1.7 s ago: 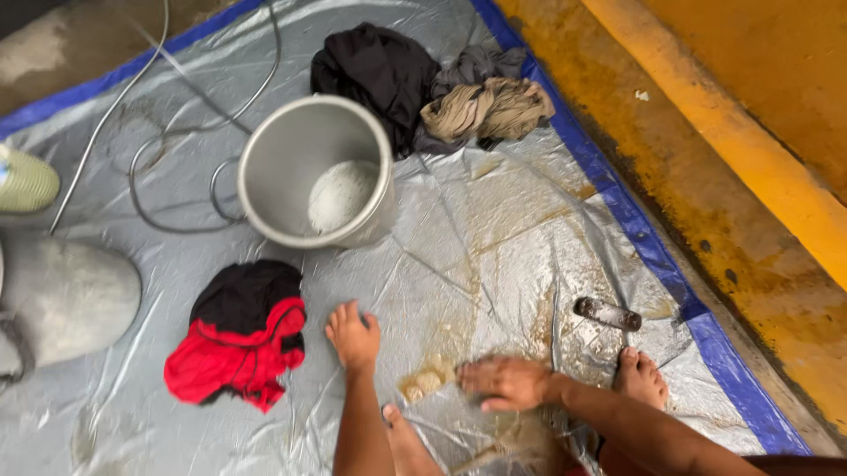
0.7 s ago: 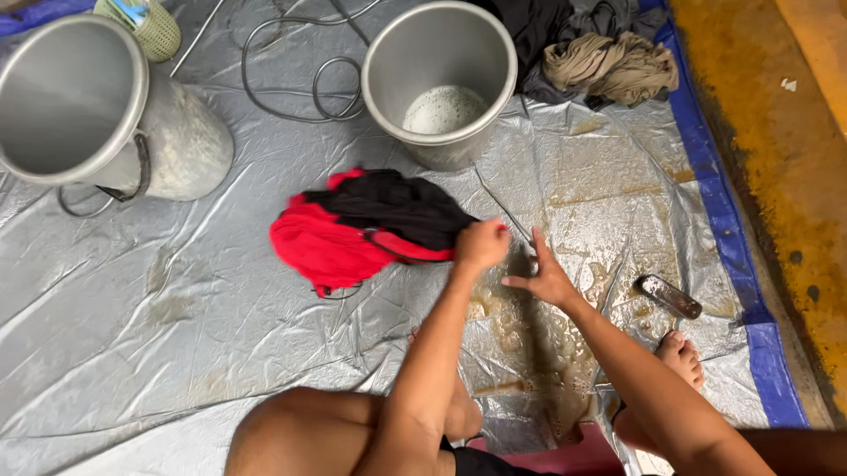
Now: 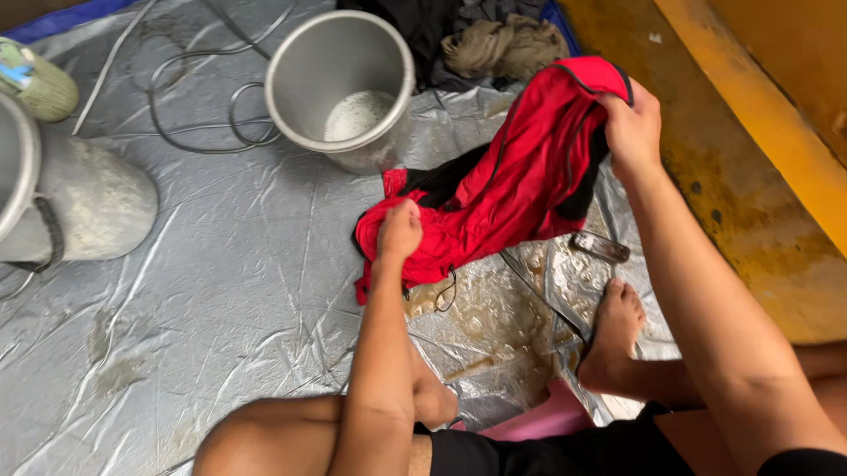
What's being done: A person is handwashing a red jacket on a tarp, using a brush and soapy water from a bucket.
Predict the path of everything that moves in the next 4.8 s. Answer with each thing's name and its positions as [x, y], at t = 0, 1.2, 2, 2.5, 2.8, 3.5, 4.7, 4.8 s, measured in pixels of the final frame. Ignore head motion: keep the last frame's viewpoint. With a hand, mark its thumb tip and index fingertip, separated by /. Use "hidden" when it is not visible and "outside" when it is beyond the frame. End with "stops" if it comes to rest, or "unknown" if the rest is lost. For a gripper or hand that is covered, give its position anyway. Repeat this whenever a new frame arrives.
red and black jacket: [503, 185] [497, 175] [516, 153] [506, 174] [522, 131] [507, 102] [512, 210] [517, 210]
left hand: [414, 223]/[420, 220] [497, 241]/[469, 177] [511, 141]/[512, 144] [497, 196]/[486, 158] [511, 221]/[482, 165] [395, 172]/[382, 70] [541, 215]/[525, 183] [545, 198]/[543, 179]
right hand: [599, 105]/[596, 96] [532, 133]/[534, 130] [505, 174]/[498, 128] [500, 159]/[510, 131] [536, 97]/[559, 94] outside [556, 192]/[557, 162] [561, 186]/[565, 152]

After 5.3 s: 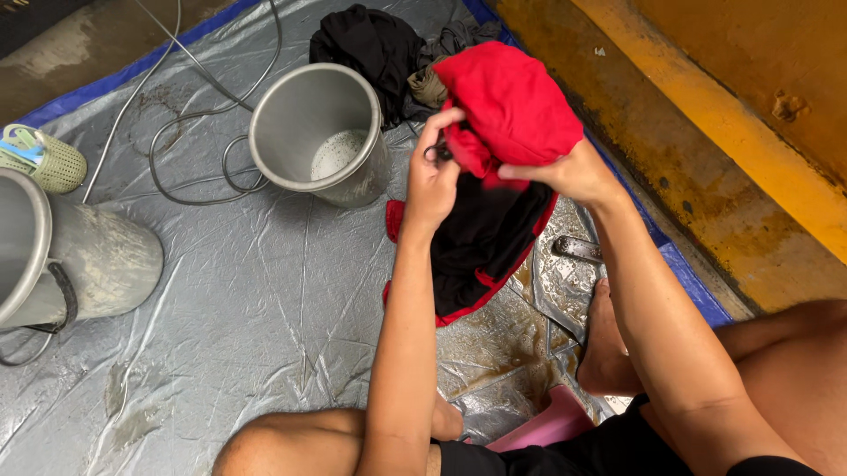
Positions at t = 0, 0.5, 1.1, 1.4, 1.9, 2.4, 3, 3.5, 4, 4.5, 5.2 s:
red and black jacket: [487, 185] [483, 218] [480, 212] [469, 209] [484, 200] [497, 140] [501, 194] [512, 198] [487, 240] [478, 238] [468, 238]
left hand: [464, 158]/[462, 115] [471, 184]/[479, 171] [394, 173]/[412, 174] [476, 177]/[481, 179] [462, 193]/[443, 189] [458, 247]/[440, 189] [458, 252]/[464, 249] [470, 208]/[475, 200] [474, 254]/[471, 257] [385, 212]/[395, 225] [393, 185]/[398, 186]
right hand: [500, 181]/[513, 120] [510, 172]/[516, 151] [559, 125]/[558, 117] [465, 199]/[473, 160] [512, 131]/[515, 120] [579, 12]/[599, 4] [543, 104]/[543, 102] [557, 119]/[562, 110] [502, 178]/[532, 178] [481, 243]/[474, 247] [485, 194]/[481, 190]

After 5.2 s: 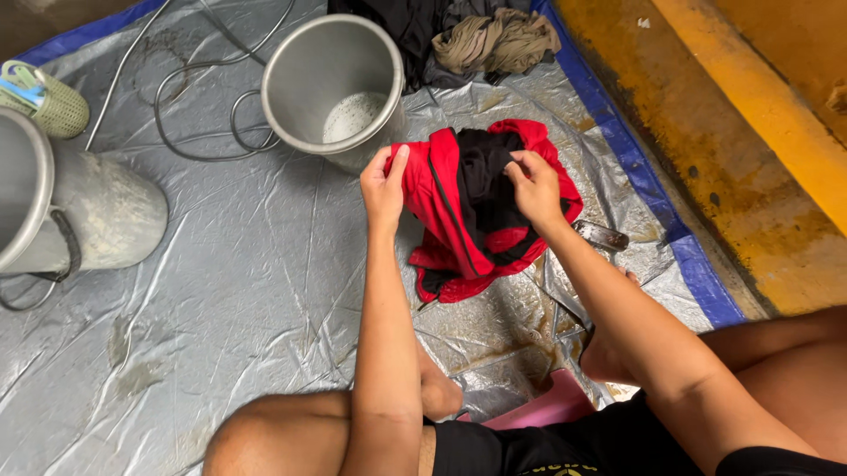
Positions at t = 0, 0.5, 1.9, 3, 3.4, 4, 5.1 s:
red and black jacket: [482, 209] [499, 209] [494, 210] [495, 219] [501, 216] stops
left hand: [408, 147]/[413, 149] [482, 184]/[493, 178] [465, 182]/[464, 177] [486, 184]/[486, 175] [509, 192]/[507, 197] [496, 178]/[490, 171] [488, 200]/[490, 192]
right hand: [503, 164]/[499, 160] [498, 196]/[499, 185] [533, 195]/[534, 178] [501, 178]/[503, 175] [534, 180]/[532, 179] [488, 210]/[496, 200] [523, 220]/[525, 217]

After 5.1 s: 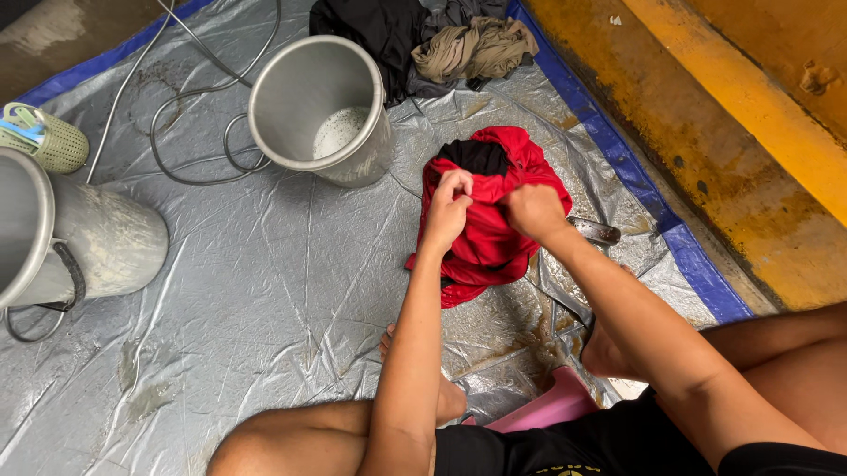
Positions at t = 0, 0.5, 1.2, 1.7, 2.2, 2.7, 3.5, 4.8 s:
left hand: [473, 204]/[474, 195] [493, 218]/[489, 183] [492, 190]/[473, 178] [462, 179]/[460, 173] [463, 169]/[460, 173] [467, 170]/[450, 171] [469, 158]/[477, 166] [438, 175]/[455, 160]
right hand: [511, 221]/[513, 218] [497, 189]/[491, 180] [489, 186]/[495, 181] [490, 193]/[507, 196] [490, 200]/[484, 192] [489, 180]/[487, 180] [483, 194]/[474, 181] [502, 170]/[488, 161]

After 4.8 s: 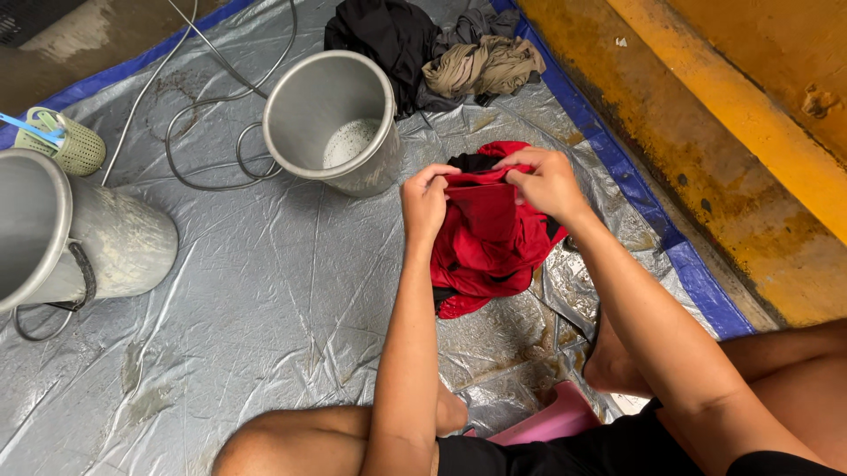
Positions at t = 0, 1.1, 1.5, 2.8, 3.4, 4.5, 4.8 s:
red and black jacket: [487, 227] [471, 227] [477, 226] [459, 235] stops
left hand: [446, 188]/[463, 174] [417, 229]/[399, 219] [494, 223]/[488, 212] [447, 212]/[437, 215] [505, 240]/[502, 251] [514, 223]/[503, 208] [464, 187]/[466, 185]
right hand: [508, 185]/[495, 176] [536, 230]/[547, 217] [517, 225]/[535, 187] [500, 246]/[503, 244] [504, 263]/[509, 254] [489, 194]/[504, 195] [497, 233]/[503, 212]

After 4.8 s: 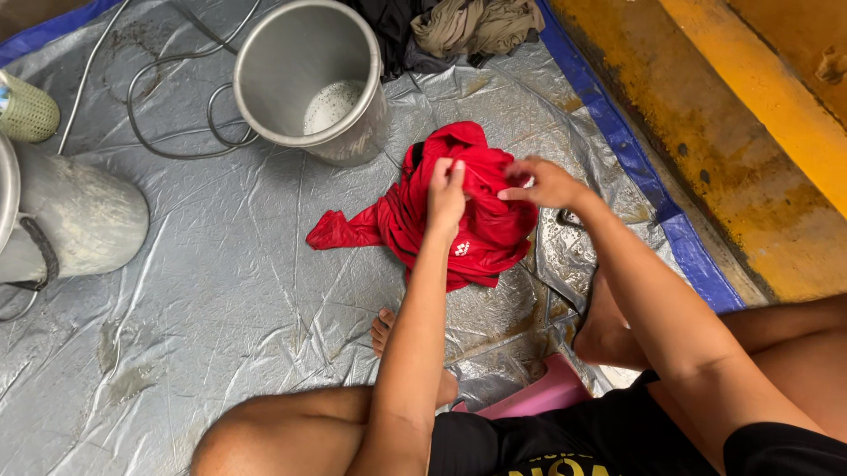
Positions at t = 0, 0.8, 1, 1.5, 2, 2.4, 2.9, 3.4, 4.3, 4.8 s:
left hand: [459, 154]/[461, 153] [495, 180]/[474, 182] [465, 165]/[468, 170] [479, 162]/[472, 170] [479, 178]/[430, 167] [507, 193]/[483, 191] [457, 167]/[458, 173] [489, 161]/[473, 165] [491, 166]/[474, 166] [482, 165]/[467, 166]
right hand: [494, 204]/[500, 182] [500, 143]/[497, 157] [493, 176]/[506, 172] [491, 208]/[486, 185] [500, 170]/[499, 163] [510, 153]/[512, 151] [518, 176]/[525, 171] [513, 152]/[521, 142] [500, 203]/[507, 190] [496, 174]/[493, 167]

